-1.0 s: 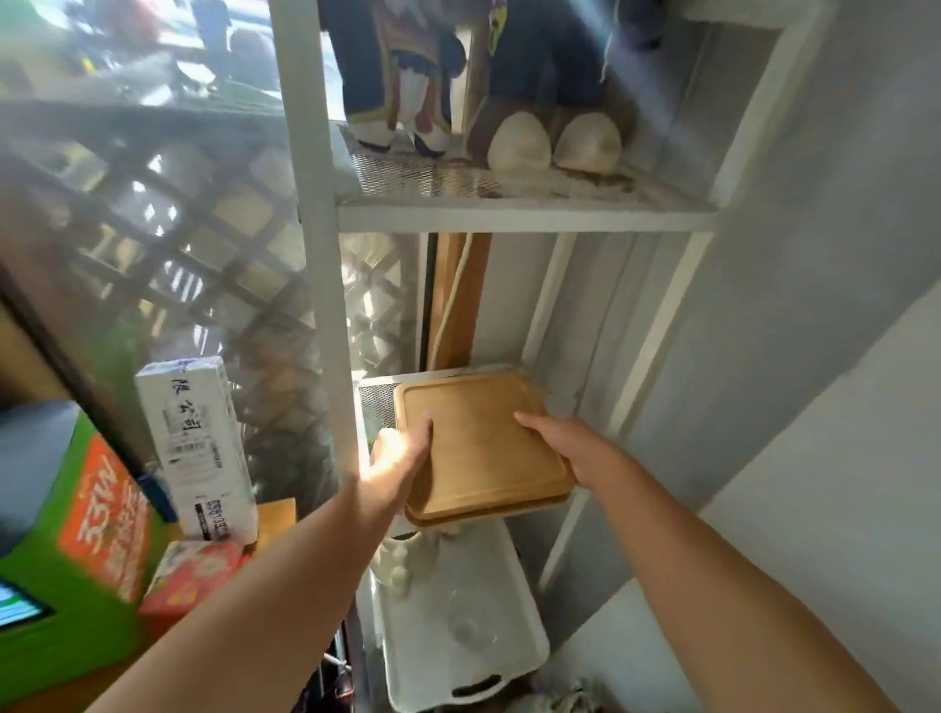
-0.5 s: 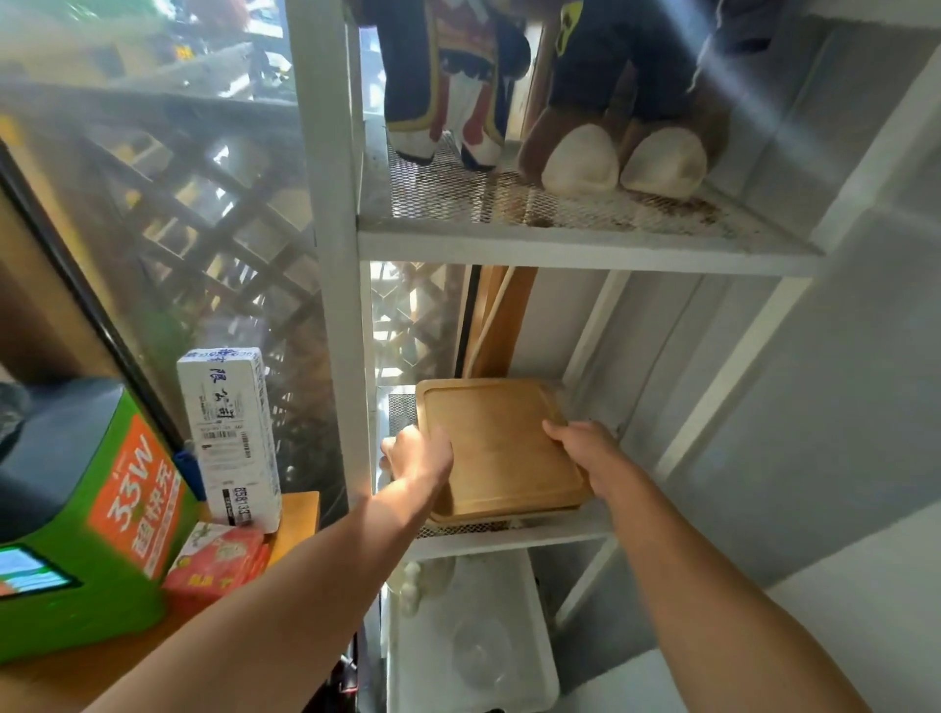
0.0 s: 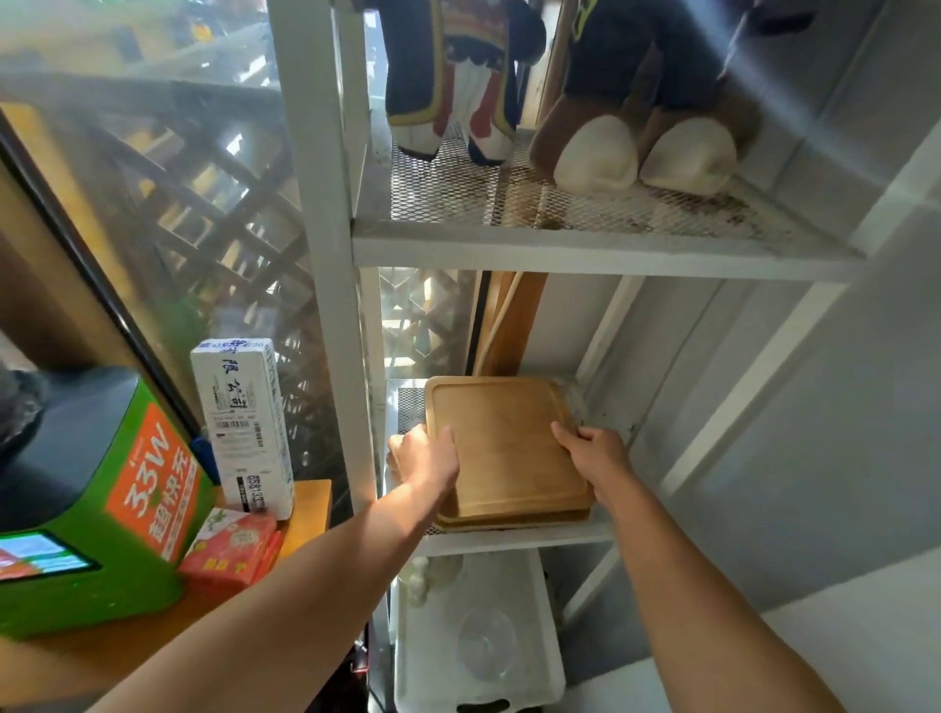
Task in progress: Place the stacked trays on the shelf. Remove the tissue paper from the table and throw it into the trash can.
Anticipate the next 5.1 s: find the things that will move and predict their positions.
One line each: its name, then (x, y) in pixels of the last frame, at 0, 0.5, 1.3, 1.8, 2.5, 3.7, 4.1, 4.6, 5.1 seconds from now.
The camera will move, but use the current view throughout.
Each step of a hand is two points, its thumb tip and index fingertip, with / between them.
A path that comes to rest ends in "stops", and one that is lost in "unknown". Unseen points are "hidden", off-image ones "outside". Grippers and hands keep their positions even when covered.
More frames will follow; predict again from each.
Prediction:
left hand: (441, 422)/(435, 435) (452, 495)/(426, 508) outside outside outside outside outside outside outside
right hand: (551, 420)/(559, 432) (579, 486)/(579, 508) outside outside outside outside outside outside outside

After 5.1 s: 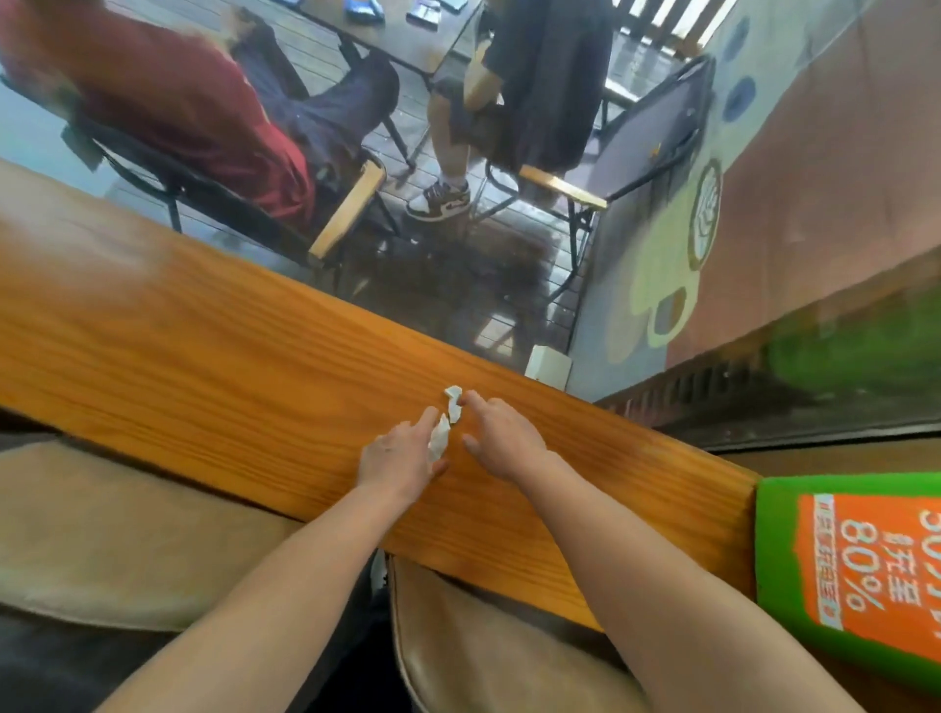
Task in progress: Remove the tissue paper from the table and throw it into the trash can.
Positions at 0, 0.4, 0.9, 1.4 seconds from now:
long crumpled tissue piece: (440, 437) (474, 485) (522, 552) hidden
left hand: (447, 454)/(437, 412) (425, 459)/(433, 442) (541, 500)/(546, 507) outside
right hand: (462, 432)/(457, 393) (455, 421)/(456, 420) (593, 535)/(586, 543) outside

